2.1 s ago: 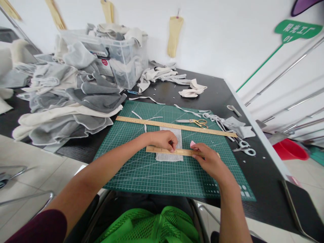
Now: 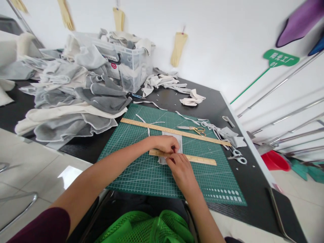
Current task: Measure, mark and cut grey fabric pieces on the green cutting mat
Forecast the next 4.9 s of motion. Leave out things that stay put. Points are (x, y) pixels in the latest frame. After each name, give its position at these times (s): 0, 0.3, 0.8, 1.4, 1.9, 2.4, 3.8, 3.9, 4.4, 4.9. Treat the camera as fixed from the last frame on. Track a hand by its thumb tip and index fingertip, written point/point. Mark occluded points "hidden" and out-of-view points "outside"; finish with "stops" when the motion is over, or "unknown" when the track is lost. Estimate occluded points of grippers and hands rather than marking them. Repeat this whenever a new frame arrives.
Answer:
pink tailor's chalk: hidden (180, 161) hidden hidden (179, 161) (197, 153) (184, 156) (179, 156) (172, 156) (166, 157)
right hand: (171, 162)/(167, 162) (187, 166)/(179, 164) (176, 165)/(167, 161) (163, 161)/(158, 159) (185, 166)/(180, 164) (200, 152)/(201, 152) (183, 155)/(180, 150) (179, 155)/(177, 150) (169, 161)/(161, 158) (167, 160)/(160, 159)

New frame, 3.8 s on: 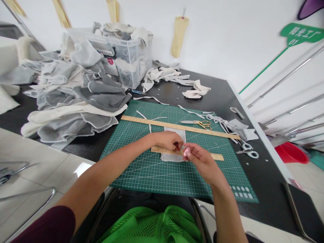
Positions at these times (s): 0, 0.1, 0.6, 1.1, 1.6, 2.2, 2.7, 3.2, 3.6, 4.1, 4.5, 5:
short wooden ruler: (186, 153) (187, 153) (187, 153) (187, 153) (187, 153) (186, 153) (190, 153) (188, 143) (179, 130) stops
light grey fabric piece: (174, 144) (174, 144) (174, 144) (174, 144) (174, 144) (174, 144) (174, 144) (174, 147) (182, 145) (199, 152) (184, 141) (183, 160)
pink tailor's chalk: (187, 153) (181, 152) (174, 153) (168, 153) (161, 154) (180, 153) (200, 148) hidden hidden hidden hidden hidden
left hand: (176, 151)/(178, 151) (175, 150)/(178, 151) (175, 152)/(176, 152) (176, 151)/(177, 152) (176, 151)/(177, 152) (177, 152)/(177, 151) (185, 160)/(183, 150) (181, 145)/(177, 139) (176, 132)/(172, 130) (194, 161)/(198, 142) (186, 124)/(181, 124) (163, 162)/(167, 158)
right hand: (186, 152)/(183, 146) (181, 152)/(180, 146) (171, 158)/(163, 155) (169, 157)/(162, 156) (167, 157)/(160, 156) (186, 155)/(180, 155) (199, 146)/(203, 147) (187, 160)/(183, 158) (198, 147)/(197, 149) (219, 146)/(215, 148) (191, 153)/(193, 153) (206, 176)/(200, 172)

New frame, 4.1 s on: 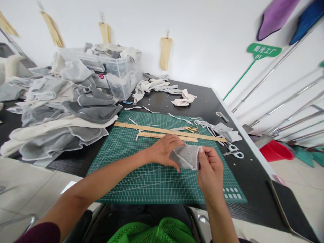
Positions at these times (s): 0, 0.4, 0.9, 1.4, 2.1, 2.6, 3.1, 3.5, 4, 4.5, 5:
short wooden ruler: (168, 136) (168, 136) (168, 136) (168, 136) (168, 136) (168, 136) (168, 139) (169, 138) (148, 140) (160, 146) (169, 151)
light grey fabric piece: (186, 157) (173, 147) (172, 166) (170, 169) (166, 160) (167, 159) (169, 167) (167, 163) (161, 149) (162, 151) (163, 151)
left hand: (181, 165)/(185, 147) (172, 130)/(168, 131) (150, 169)/(155, 165) (162, 153)/(162, 145) (179, 170)/(183, 154) (178, 178)/(185, 154) (181, 189)/(189, 162) (177, 183)/(187, 159) (169, 161)/(178, 148) (152, 155)/(157, 142) (139, 152)/(143, 144)
right hand: (200, 149)/(198, 151) (179, 158)/(181, 158) (194, 180)/(189, 177) (178, 162)/(176, 155) (183, 154)/(182, 147) (185, 141)/(181, 137) (187, 144)/(188, 144) (186, 146)/(188, 148) (164, 156)/(166, 162) (169, 161)/(174, 159) (186, 159)/(181, 153)

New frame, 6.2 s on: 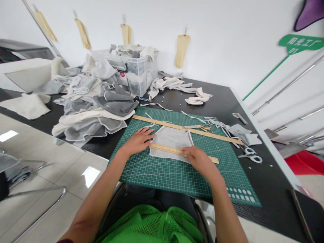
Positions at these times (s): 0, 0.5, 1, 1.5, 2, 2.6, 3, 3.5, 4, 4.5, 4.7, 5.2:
left hand: (152, 142)/(157, 136) (167, 153)/(169, 149) (158, 150)/(162, 148) (150, 149)/(155, 145) (151, 147)/(155, 146) (150, 146)/(154, 147) (154, 146)/(153, 149) (179, 169)/(180, 153) stops
right hand: (186, 154)/(181, 152) (186, 155)/(181, 151) (197, 157)/(194, 153) (199, 157)/(196, 154) (199, 158)/(196, 154) (198, 154)/(195, 153) (190, 153)/(187, 154) (190, 153)/(187, 154) (204, 151)/(200, 145) (199, 156)/(197, 152) (204, 157)/(200, 146) (191, 145)/(188, 147)

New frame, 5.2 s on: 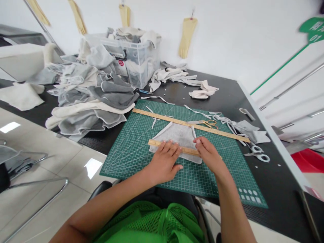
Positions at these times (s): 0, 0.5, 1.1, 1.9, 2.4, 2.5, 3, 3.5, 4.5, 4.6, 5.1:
pink tailor's chalk: hidden hidden hidden hidden hidden hidden hidden (201, 151) (187, 147) (185, 148) (184, 148)
left hand: (183, 167)/(183, 149) (174, 153)/(178, 151) (166, 147)/(169, 147) (166, 146)/(169, 148) (190, 173)/(186, 155) (192, 178)/(185, 156) (193, 177)/(183, 153) (191, 180)/(184, 155) (171, 140)/(173, 144) (173, 142)/(173, 145) (169, 145)/(176, 145)
right hand: (196, 142)/(192, 143) (190, 151)/(188, 150) (191, 153)/(188, 150) (192, 152)/(188, 150) (191, 152)/(189, 150) (191, 153)/(189, 150) (191, 153)/(189, 150) (196, 152)/(195, 148) (186, 147)/(186, 146) (184, 148)/(184, 148) (183, 148)/(183, 145)

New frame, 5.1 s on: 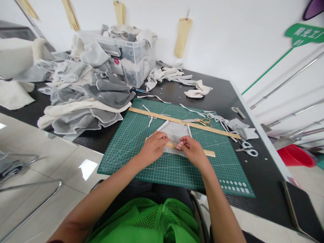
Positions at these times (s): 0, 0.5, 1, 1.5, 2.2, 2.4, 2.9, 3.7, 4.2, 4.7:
left hand: (165, 142)/(172, 142) (163, 147)/(172, 148) (164, 146)/(172, 148) (164, 146)/(174, 147) (165, 146)/(170, 149) stops
right hand: (179, 145)/(179, 142) (181, 142)/(177, 140) (179, 145)/(178, 141) (179, 145)/(175, 145) (181, 149)/(178, 148) (182, 148)/(177, 148) (181, 148)/(177, 148) (177, 151)/(172, 152) (176, 151)/(172, 153) (182, 151)/(177, 154)

